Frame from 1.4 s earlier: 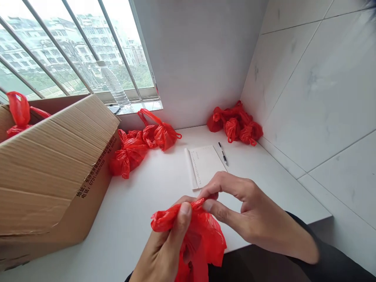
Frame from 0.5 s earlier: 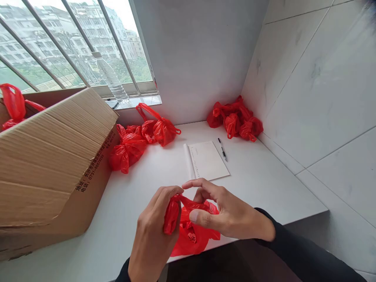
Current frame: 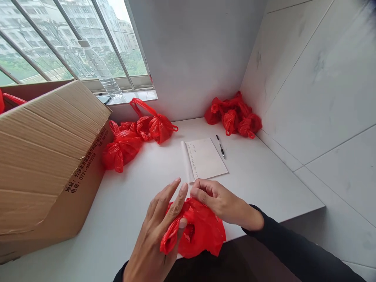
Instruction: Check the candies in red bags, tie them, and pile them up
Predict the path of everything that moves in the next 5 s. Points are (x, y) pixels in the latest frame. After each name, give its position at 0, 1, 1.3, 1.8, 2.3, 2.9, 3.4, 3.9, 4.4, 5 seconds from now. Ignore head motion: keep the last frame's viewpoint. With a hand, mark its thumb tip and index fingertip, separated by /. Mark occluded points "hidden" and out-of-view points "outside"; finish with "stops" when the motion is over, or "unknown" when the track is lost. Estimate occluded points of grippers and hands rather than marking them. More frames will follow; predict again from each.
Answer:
red plastic candy bag: (199, 229) (152, 157) (145, 146) stops
red plastic candy bag: (230, 121) (230, 121) (230, 121) (232, 115) (198, 184) (198, 210) (192, 209) (186, 216) (193, 215) (197, 200)
right hand: (188, 191)/(196, 202) (226, 162)/(222, 169) (226, 138)/(225, 136) (230, 114)/(230, 108) (222, 154)/(212, 156) (209, 205)/(208, 207) (220, 189)/(216, 191) (215, 188)/(216, 193) (209, 202)/(211, 206) (212, 197)/(210, 183)

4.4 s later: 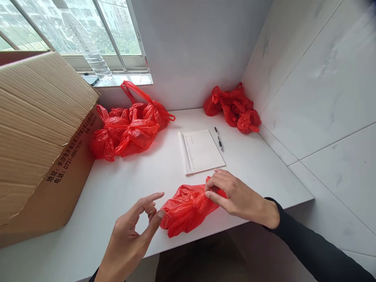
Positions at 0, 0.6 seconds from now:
red plastic candy bag: (188, 208) (193, 193)
left hand: (167, 212)/(168, 196) (178, 204)/(176, 188)
right hand: (205, 195)/(207, 199) (209, 190)/(207, 176)

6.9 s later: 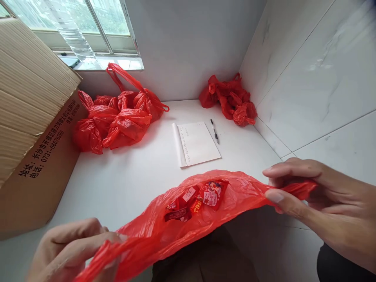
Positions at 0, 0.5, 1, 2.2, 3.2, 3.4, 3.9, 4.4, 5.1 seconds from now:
red plastic candy bag: (194, 210) hidden hidden (188, 224) (185, 206) (190, 205) (152, 142) (152, 120) (143, 117)
red plastic candy bag: (245, 114) (245, 114) (245, 114) (245, 114) (245, 114) (245, 114) (245, 114) (245, 114) (245, 106)
right hand: (267, 191)/(268, 179) (241, 217)/(245, 210) (220, 201)/(205, 199) (175, 202)/(188, 200) (213, 162)/(214, 175) (214, 161)/(213, 175) (225, 160)/(219, 164) (217, 166)/(212, 172) (237, 119)/(243, 111)

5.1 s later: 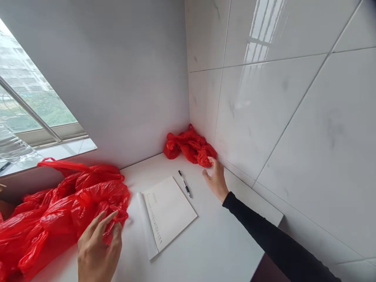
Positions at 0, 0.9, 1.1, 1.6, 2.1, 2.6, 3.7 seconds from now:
red plastic candy bag: (206, 156) (144, 229) (147, 235) (149, 224) (149, 239) (147, 242) (132, 216)
left hand: (121, 221)/(119, 212) (124, 243)/(130, 230) (125, 244)/(129, 229) (112, 247)/(108, 240) (136, 248)/(133, 243) (118, 254)/(112, 239) unknown
right hand: (203, 171)/(206, 161) (160, 207)/(153, 213) (157, 216)/(155, 213) (171, 200)/(170, 201) (159, 217)/(161, 216) (158, 218)/(160, 205) (150, 182)/(153, 171)

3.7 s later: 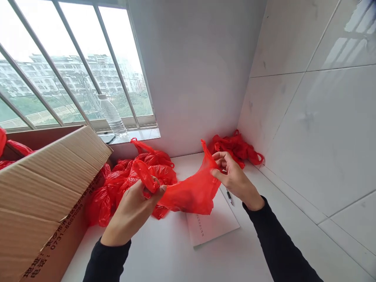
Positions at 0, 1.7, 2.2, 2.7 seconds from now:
red plastic candy bag: (189, 193) (190, 208) (189, 211) (195, 210)
right hand: (210, 170)/(211, 161) (196, 224)/(195, 222) (196, 214)/(192, 213) (206, 204)/(206, 209)

